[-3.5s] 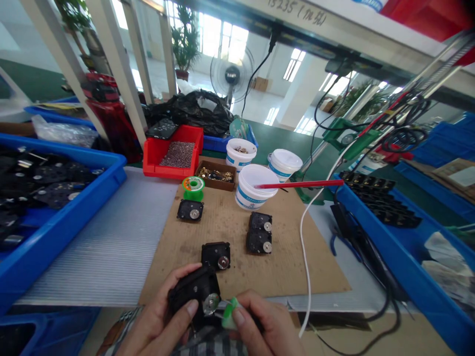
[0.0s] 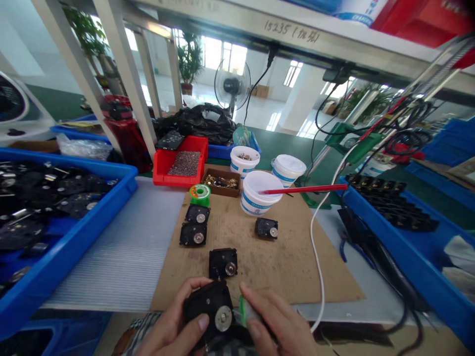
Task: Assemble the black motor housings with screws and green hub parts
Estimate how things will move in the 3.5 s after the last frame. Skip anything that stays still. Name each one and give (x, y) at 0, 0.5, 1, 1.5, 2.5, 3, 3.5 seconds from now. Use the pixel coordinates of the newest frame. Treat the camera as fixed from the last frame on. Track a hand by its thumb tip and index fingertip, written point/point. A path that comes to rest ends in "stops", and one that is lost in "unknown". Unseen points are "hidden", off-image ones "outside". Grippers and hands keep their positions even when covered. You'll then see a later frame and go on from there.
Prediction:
green-tipped plug on white cable: (246, 311) (240, 319) (235, 321) (229, 322) (230, 320) (236, 315) (287, 236)
black motor housing: hidden hidden hidden (201, 305) (200, 300) (226, 282) (245, 268)
right hand: (249, 322)/(238, 289) (241, 335)/(234, 293) (239, 333)/(232, 299) (237, 329)/(229, 300) (233, 330)/(229, 300) (236, 331)/(233, 295) (278, 245)/(278, 229)

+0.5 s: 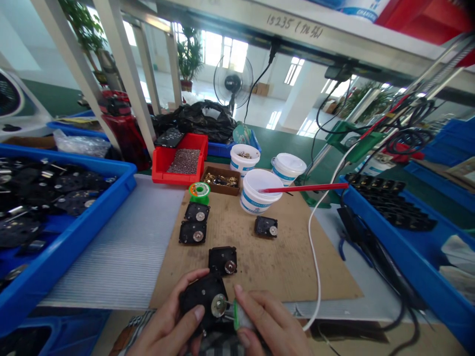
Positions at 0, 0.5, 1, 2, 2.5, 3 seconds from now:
green-tipped plug on white cable: (240, 316) (235, 319) (229, 320) (230, 318) (236, 314) (287, 234)
black motor housing: hidden hidden (201, 303) (200, 298) (225, 280) (244, 266)
right hand: (241, 333)/(234, 291) (239, 331)/(232, 297) (237, 327)/(229, 298) (233, 328)/(229, 298) (237, 329)/(233, 293) (278, 244)/(278, 227)

